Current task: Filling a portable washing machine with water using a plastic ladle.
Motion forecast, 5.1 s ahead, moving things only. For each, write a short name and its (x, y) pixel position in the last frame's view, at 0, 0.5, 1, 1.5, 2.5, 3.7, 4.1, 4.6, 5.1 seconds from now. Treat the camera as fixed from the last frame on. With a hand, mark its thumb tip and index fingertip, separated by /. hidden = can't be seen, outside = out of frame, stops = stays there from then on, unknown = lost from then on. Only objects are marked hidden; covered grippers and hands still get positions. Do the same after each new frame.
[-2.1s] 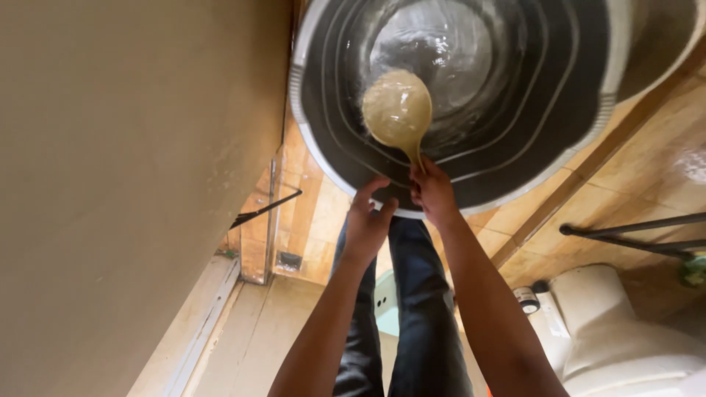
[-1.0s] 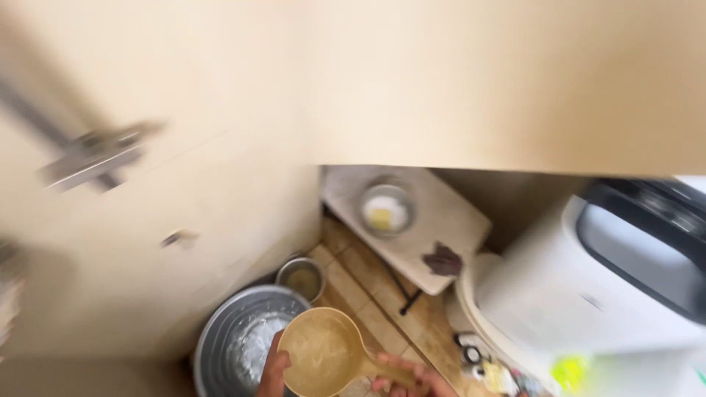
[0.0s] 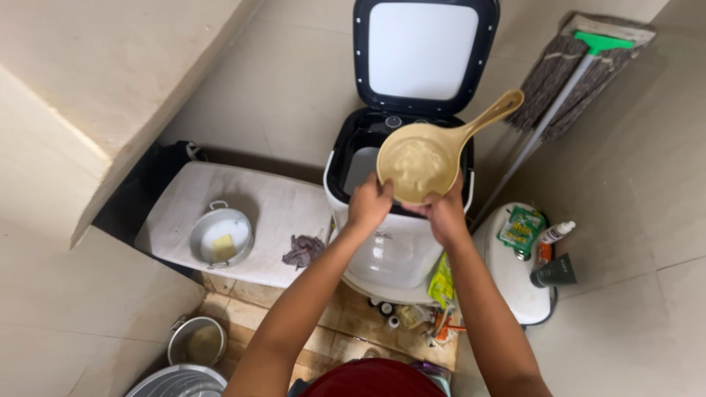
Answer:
beige plastic ladle: (421, 163) (424, 158) (424, 160) (424, 162) (421, 171) (424, 213) (351, 326) (277, 392) outside
left hand: (389, 183)/(383, 179) (400, 183)/(394, 172) (400, 185)/(389, 172) (400, 185)/(388, 178) (405, 194)/(396, 196) (344, 303)/(344, 293) (320, 346)/(314, 328) outside outside
right hand: (424, 200)/(447, 161) (433, 188)/(451, 146) (433, 189)/(459, 153) (432, 193)/(455, 151) (433, 186)/(449, 159) (426, 241)/(425, 240) (370, 339)/(375, 312) outside/(305, 379) outside

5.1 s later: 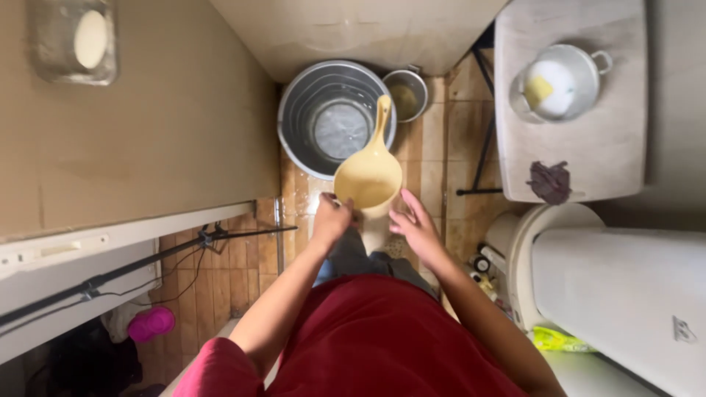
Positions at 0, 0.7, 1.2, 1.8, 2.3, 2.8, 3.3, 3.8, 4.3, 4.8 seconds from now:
beige plastic ladle: (368, 176) (342, 129) stops
dark plaid cloth: (549, 182) (549, 182) (549, 182) (549, 182) (549, 182) (549, 182) (556, 198) (540, 254) (588, 305) (575, 315)
left hand: (351, 200)/(337, 197) (360, 166)/(358, 160) (440, 187)/(440, 171) (516, 240)/(525, 229) (532, 214)/(544, 200) (524, 204)/(532, 194) (533, 217)/(545, 198) (521, 251)/(526, 246) (549, 298)/(616, 290) (567, 317)/(652, 332)
right hand: (395, 213)/(406, 190) (408, 183)/(409, 174) (483, 204)/(487, 196) (529, 250)/(533, 244) (534, 214)/(541, 213) (530, 184)/(544, 187) (538, 220)/(545, 210) (520, 274)/(546, 265) (549, 322)/(600, 324) (541, 312)/(573, 304)

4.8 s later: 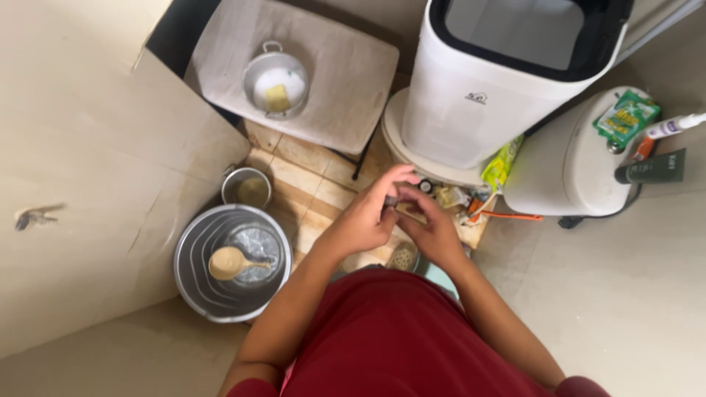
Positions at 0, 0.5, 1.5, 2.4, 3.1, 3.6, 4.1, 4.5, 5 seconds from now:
dark plaid cloth: (397, 201) (393, 215) (411, 201) (420, 195) (420, 191) (397, 192) (390, 191) (391, 193) (381, 210)
left hand: (389, 212)/(409, 164) (387, 214)/(394, 197) (394, 228)/(395, 207) (359, 193)/(346, 180) (357, 167)/(348, 152) (392, 180)/(381, 158) (383, 188)/(363, 152) (390, 204)/(371, 158) (364, 203)/(354, 153)
right hand: (397, 218)/(400, 189) (402, 212)/(403, 205) (418, 199)/(427, 196) (467, 195)/(474, 174) (460, 200)/(488, 157) (403, 224)/(419, 177) (387, 237)/(390, 196) (390, 234)/(416, 191) (392, 226)/(399, 205)

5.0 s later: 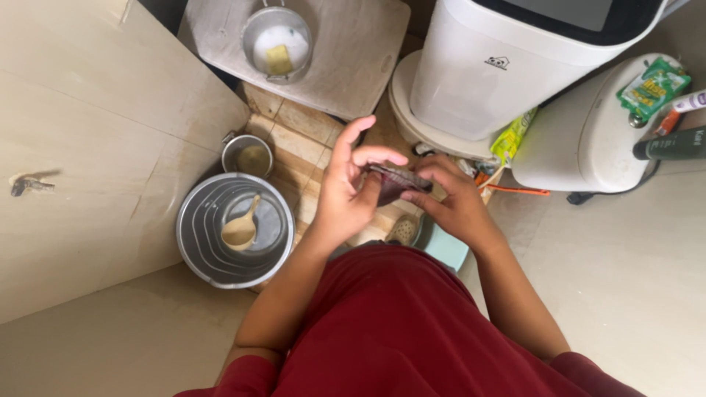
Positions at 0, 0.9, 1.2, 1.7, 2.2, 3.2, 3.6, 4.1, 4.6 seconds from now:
dark plaid cloth: (395, 182) (405, 182) (404, 187) (406, 169) (345, 152) (376, 173) (340, 162) (322, 160) (381, 179)
left hand: (378, 174)/(369, 119) (372, 173)/(395, 161) (411, 187)/(411, 173) (421, 169)/(424, 159) (306, 114)/(303, 101) (335, 149)/(338, 144) (265, 125)/(264, 118) (228, 124)/(228, 117) (340, 158)/(339, 149)
right hand: (405, 199)/(413, 177) (427, 168)/(433, 172) (427, 171)/(432, 177) (404, 188)/(405, 174) (402, 181)/(407, 184) (409, 198)/(417, 160) (431, 192)/(440, 195) (436, 189)/(436, 186) (419, 176)/(413, 177)

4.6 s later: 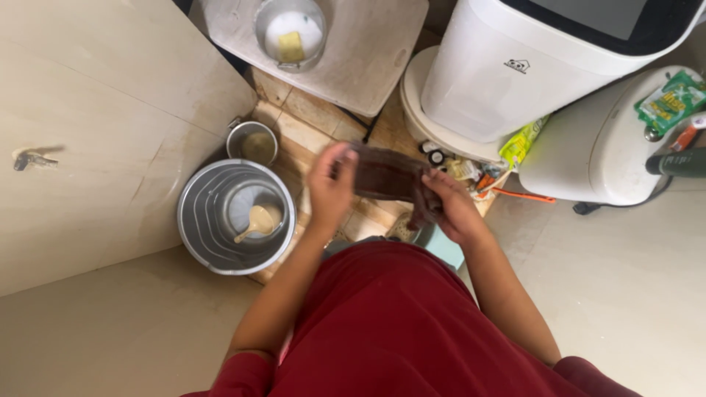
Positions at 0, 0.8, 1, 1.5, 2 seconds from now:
dark plaid cloth: (392, 179) (397, 199) (383, 207) (369, 76) (369, 76)
left hand: (352, 154)/(351, 145) (385, 200)/(395, 187) (367, 194)/(374, 174) (360, 223)/(361, 199) (386, 196)/(369, 153)
right hand: (429, 177)/(423, 178) (394, 208)/(396, 186) (394, 192)/(391, 186) (397, 172)/(395, 145) (416, 191)/(443, 151)

